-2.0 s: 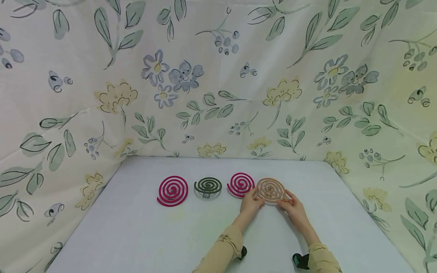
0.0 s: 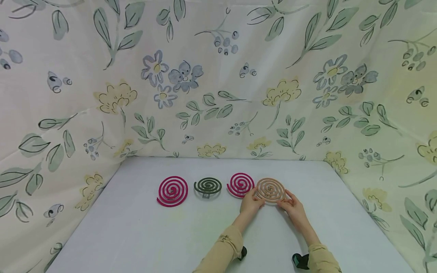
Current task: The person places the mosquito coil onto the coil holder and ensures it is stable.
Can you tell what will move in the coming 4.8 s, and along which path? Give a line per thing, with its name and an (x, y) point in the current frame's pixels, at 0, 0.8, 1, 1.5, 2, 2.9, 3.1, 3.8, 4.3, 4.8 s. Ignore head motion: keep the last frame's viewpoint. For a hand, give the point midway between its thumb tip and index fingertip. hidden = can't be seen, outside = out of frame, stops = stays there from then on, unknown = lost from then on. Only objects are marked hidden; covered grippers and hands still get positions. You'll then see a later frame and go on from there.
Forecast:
left hand: (261, 195) (261, 195) (261, 195) (262, 195) (261, 196) (261, 201) (260, 205) (218, 209) (153, 181) (144, 170)
right hand: (282, 197) (284, 196) (283, 196) (283, 196) (284, 196) (285, 197) (285, 198) (290, 198) (291, 197) (317, 184)

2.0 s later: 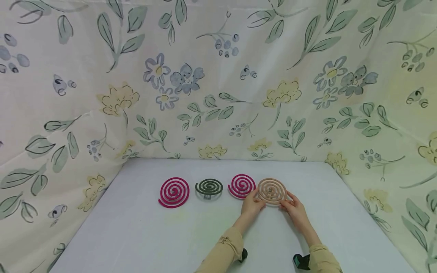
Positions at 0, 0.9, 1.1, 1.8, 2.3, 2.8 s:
left hand: (262, 196) (262, 202) (261, 206) (219, 209) (154, 182) (146, 171)
right hand: (285, 197) (286, 198) (286, 199) (291, 199) (292, 198) (318, 185)

